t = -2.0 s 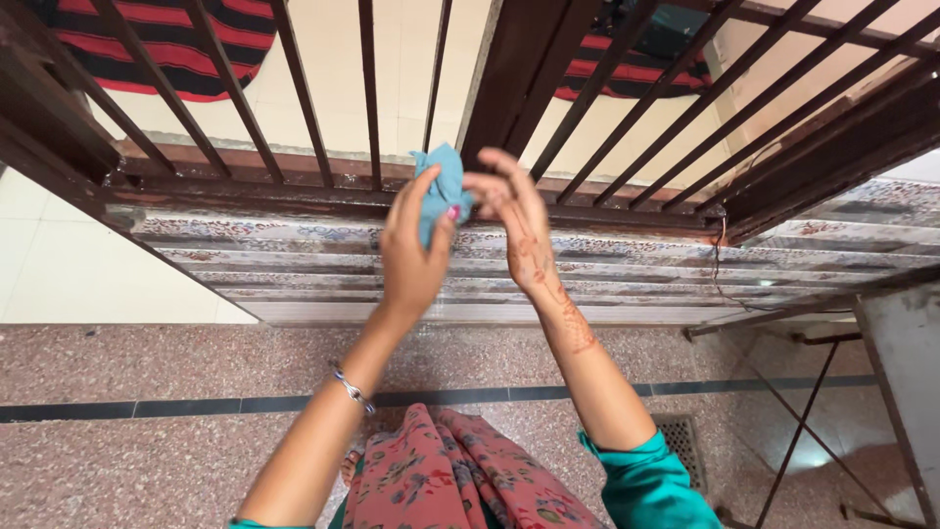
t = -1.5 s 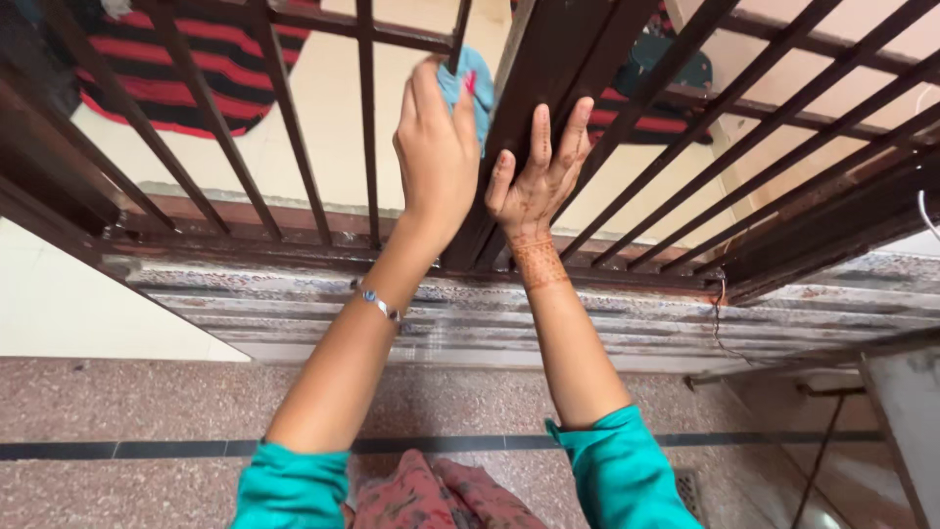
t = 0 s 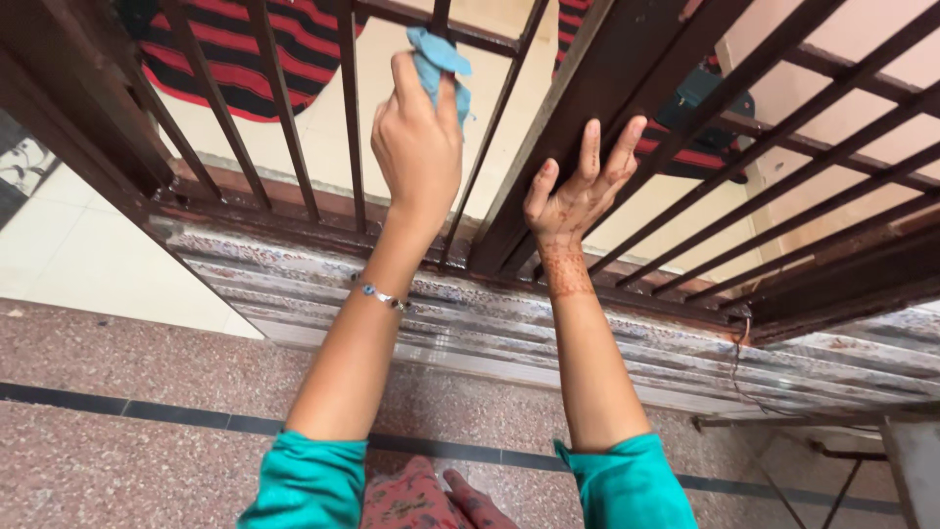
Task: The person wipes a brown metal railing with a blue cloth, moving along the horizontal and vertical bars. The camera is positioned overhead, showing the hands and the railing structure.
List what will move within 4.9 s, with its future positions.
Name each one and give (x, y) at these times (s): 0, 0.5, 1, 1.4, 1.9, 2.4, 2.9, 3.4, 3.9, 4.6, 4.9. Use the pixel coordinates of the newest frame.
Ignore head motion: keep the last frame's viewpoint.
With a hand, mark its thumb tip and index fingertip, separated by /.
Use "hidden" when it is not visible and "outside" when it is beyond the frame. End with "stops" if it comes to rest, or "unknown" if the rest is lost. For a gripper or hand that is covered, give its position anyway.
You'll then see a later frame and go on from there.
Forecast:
blue cloth: (441, 66) (417, 199) (361, 178) (389, 91) (386, 199) (457, 260) (677, 168) (591, 175) (556, 207) (514, 281) (553, 259)
left hand: (449, 75)/(421, 59) (420, 199)/(407, 187) (375, 204)/(346, 173) (393, 77)/(380, 78) (387, 191)/(368, 183) (460, 263)/(467, 261) (540, 217)/(531, 182) (515, 182)/(528, 164) (518, 180)/(518, 165) (521, 209)/(519, 187) (580, 227)/(608, 210)
right hand: (554, 159)/(597, 123) (546, 161)/(587, 126) (524, 139)/(610, 123) (527, 147)/(606, 126) (529, 148)/(607, 129) (445, 287)/(436, 256) (652, 197)/(649, 162) (582, 203)/(558, 176) (558, 240)/(537, 215) (510, 304)/(500, 286) (549, 285)/(541, 263)

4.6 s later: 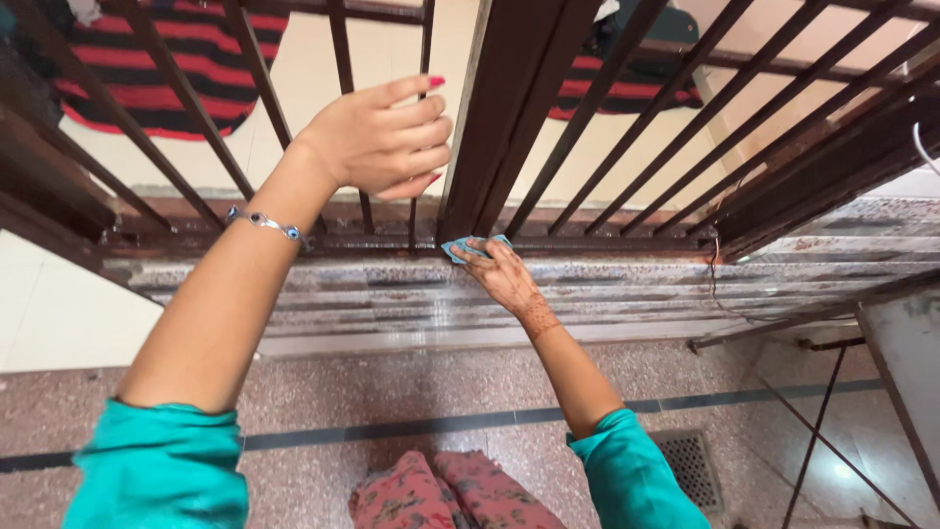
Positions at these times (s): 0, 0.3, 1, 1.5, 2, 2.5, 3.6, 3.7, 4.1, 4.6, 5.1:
blue cloth: (470, 248) (498, 218) (565, 169) (534, 205) (545, 179) (528, 199) (532, 198) (557, 160) (550, 148) (501, 236) (663, 139)
left hand: (437, 174)/(429, 151) (503, 179)/(525, 156) (513, 165)/(558, 135) (512, 156)/(562, 117) (509, 160)/(553, 120) (512, 144)/(544, 104) (523, 130)/(545, 94) (523, 131)/(547, 95) (522, 130)/(547, 94) (513, 132)/(542, 94) (513, 135)/(540, 99)
right hand: (471, 271)/(456, 256) (499, 244)/(486, 224) (581, 152)/(602, 115) (542, 188)/(542, 172) (553, 162)/(553, 143) (533, 182)/(536, 166) (531, 184)/(551, 154) (555, 150)/(576, 116) (556, 124)/(554, 125) (507, 210)/(516, 206) (640, 136)/(687, 105)

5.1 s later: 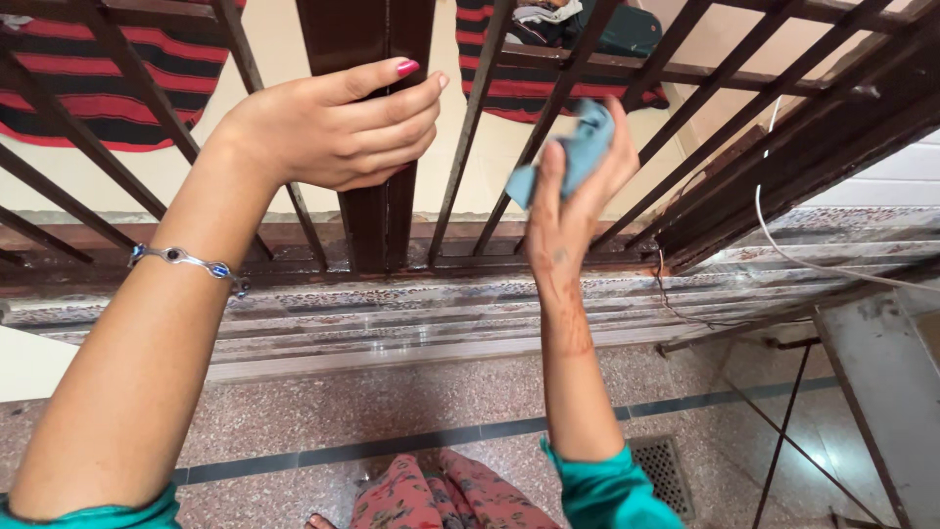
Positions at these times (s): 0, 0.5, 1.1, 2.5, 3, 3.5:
blue cloth: (570, 153) (485, 210) (527, 150) (602, 121) (525, 234) (693, 137)
right hand: (544, 150)/(594, 117) (483, 194)/(504, 182) (525, 139)/(524, 125) (597, 104)/(620, 101) (518, 221)/(535, 216) (678, 135)/(701, 114)

